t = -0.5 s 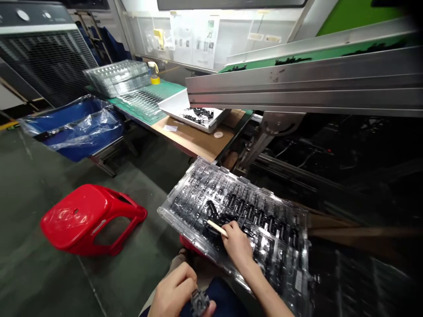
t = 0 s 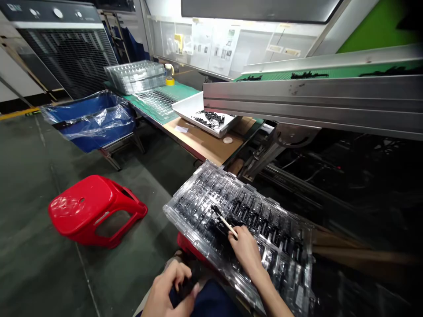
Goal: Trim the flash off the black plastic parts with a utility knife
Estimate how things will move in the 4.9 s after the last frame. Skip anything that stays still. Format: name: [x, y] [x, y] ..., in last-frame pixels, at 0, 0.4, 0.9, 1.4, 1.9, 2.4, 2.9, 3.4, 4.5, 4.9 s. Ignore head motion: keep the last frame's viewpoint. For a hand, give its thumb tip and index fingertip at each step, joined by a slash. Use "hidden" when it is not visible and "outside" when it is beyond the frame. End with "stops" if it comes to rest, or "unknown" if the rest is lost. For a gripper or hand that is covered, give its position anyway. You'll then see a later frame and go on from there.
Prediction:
utility knife with cream handle: [227, 225] [194, 305] [229, 247] [250, 249] [224, 247] [216, 256] [236, 247] [222, 229] [232, 256] [249, 287]
bunch of black plastic parts: [185, 289] [186, 258] [186, 273] [189, 279] [193, 282] [191, 281] [181, 264] [188, 256] [196, 286] [202, 287]
left hand: [199, 283]/[182, 295] [200, 255]/[190, 248] [198, 274]/[197, 265] [200, 283]/[203, 274] [208, 288]/[207, 270] [205, 282]/[204, 266] [189, 253]/[186, 251] [195, 250]/[193, 246] [203, 275]/[208, 265] [204, 285]/[209, 278]
right hand: [232, 232]/[231, 235] [202, 293]/[202, 297] [244, 250]/[232, 238] [224, 261]/[230, 266] [204, 267]/[205, 273] [202, 263]/[201, 266] [234, 255]/[231, 252] [227, 236]/[226, 231] [220, 268]/[215, 267] [221, 289]/[214, 290]

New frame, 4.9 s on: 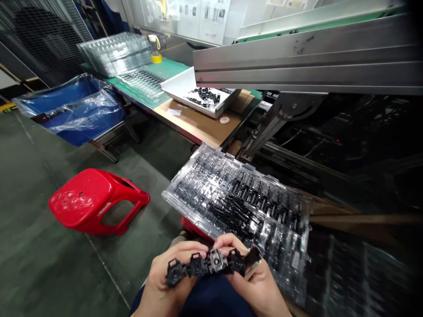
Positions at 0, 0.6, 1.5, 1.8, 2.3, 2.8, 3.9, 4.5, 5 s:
utility knife with cream handle: [252, 262] [218, 231] [214, 216] [210, 231] hidden hidden [220, 240] [245, 198] [216, 224]
bunch of black plastic parts: [204, 266] [202, 255] [174, 250] [169, 252] [167, 262] [168, 264] [172, 255] [178, 262] [179, 260]
left hand: [205, 264]/[210, 257] [205, 253]/[206, 253] [178, 241]/[178, 234] [168, 242]/[178, 234] [170, 250]/[182, 244] [172, 249]/[183, 251] [181, 256]/[183, 238] [188, 276]/[194, 252] [184, 246]/[191, 248]
right hand: [223, 266]/[216, 268] [207, 245]/[205, 249] [221, 223]/[214, 230] [217, 243]/[215, 257] unknown

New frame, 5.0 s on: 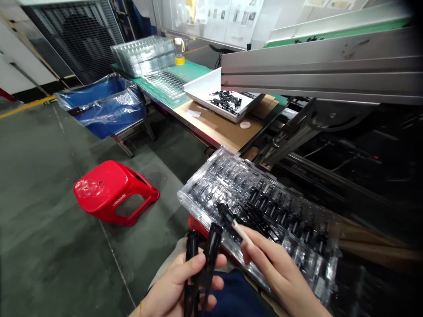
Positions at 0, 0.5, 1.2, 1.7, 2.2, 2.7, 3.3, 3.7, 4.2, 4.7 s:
utility knife with cream handle: [243, 234] [236, 292] [237, 283] [221, 270] [219, 254] [241, 227] [231, 254] [236, 292] [237, 296] [248, 271]
bunch of black plastic parts: [202, 265] [197, 266] [197, 269] [191, 261] [177, 243] [184, 250] [192, 252] [191, 262] [192, 266] [188, 260]
left hand: [207, 252]/[214, 254] [202, 249]/[214, 253] [201, 250]/[210, 253] [201, 248]/[202, 244] [187, 237]/[187, 233] [189, 243]/[193, 238] [204, 246]/[202, 233] [197, 255]/[206, 252] [200, 260]/[209, 259] [197, 255]/[204, 250]
right hand: [247, 249]/[233, 228] [253, 302]/[240, 272] [257, 291]/[255, 284] [213, 273]/[203, 265] [221, 255]/[219, 256] [245, 230]/[243, 230] [222, 263]/[218, 274] [249, 305]/[231, 271] [256, 304]/[241, 282] [236, 276]/[239, 279]

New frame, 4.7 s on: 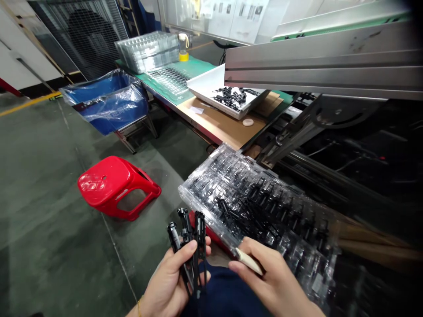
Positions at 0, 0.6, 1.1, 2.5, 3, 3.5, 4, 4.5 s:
utility knife with cream handle: [247, 260] [219, 268] [241, 225] [240, 277] [243, 260] [212, 251] [248, 228] [262, 213]
bunch of black plastic parts: [188, 248] [175, 237] [179, 237] [196, 250] [193, 246] [189, 234] [182, 229] [194, 234]
left hand: [197, 243]/[204, 239] [186, 233]/[190, 226] [189, 239]/[193, 233] [206, 250]/[212, 246] [203, 243]/[209, 241] [204, 236]/[197, 223] [192, 228]/[193, 219] [201, 234]/[204, 226]
right hand: [235, 264]/[238, 267] [218, 257]/[217, 264] [235, 227]/[238, 239] [263, 286]/[249, 273] [246, 265]/[252, 264] [213, 247]/[205, 242] [248, 231]/[246, 226] [264, 218]/[264, 218]

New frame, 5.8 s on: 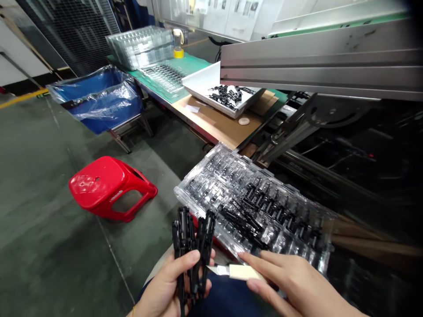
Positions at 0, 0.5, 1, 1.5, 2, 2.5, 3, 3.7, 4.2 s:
utility knife with cream handle: [238, 272] [236, 271] [225, 262] [228, 267] [258, 211] [253, 214] [224, 233] [230, 239] [242, 246]
bunch of black plastic parts: [192, 251] [190, 258] [184, 254] [183, 247] [184, 247] [185, 248] [188, 239] [198, 243] [195, 250]
left hand: [200, 252]/[206, 249] [198, 261]/[203, 256] [197, 259]/[197, 247] [195, 249]/[196, 239] [194, 252]/[194, 241] [197, 252]/[197, 239] [203, 249]/[191, 229] [213, 259]/[208, 239] [202, 254]/[206, 247]
right hand: [255, 282]/[240, 259] [254, 279]/[250, 271] [213, 268]/[206, 257] [217, 261]/[217, 271] [263, 215]/[261, 208] [241, 223]/[240, 249] [210, 242]/[209, 248] [214, 245]/[218, 252] [246, 256]/[230, 235]

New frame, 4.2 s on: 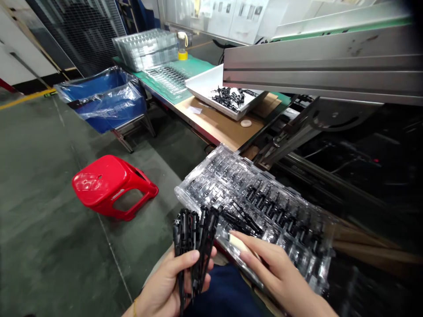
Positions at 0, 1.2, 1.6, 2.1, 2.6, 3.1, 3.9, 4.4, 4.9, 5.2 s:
utility knife with cream handle: [240, 246] [237, 257] [223, 253] [220, 254] [267, 227] [239, 222] [233, 266] [233, 267] [237, 257] [221, 255]
bunch of black plastic parts: [194, 248] [184, 249] [185, 249] [176, 239] [185, 246] [206, 252] [193, 245] [190, 249] [187, 248] [184, 246]
left hand: [201, 252]/[204, 246] [192, 253]/[198, 247] [199, 254]/[195, 238] [189, 242]/[192, 233] [191, 248]/[197, 240] [210, 260]/[210, 254] [202, 250]/[203, 244] [202, 252]/[201, 246] [197, 250]/[197, 246] [197, 249]/[190, 234]
right hand: [244, 256]/[229, 234] [230, 267]/[241, 263] [210, 255]/[203, 249] [217, 252]/[218, 259] [261, 228]/[261, 222] [231, 230]/[229, 238] [251, 277]/[236, 260] [250, 276]/[240, 266] [242, 261]/[249, 261] [211, 257]/[205, 245]

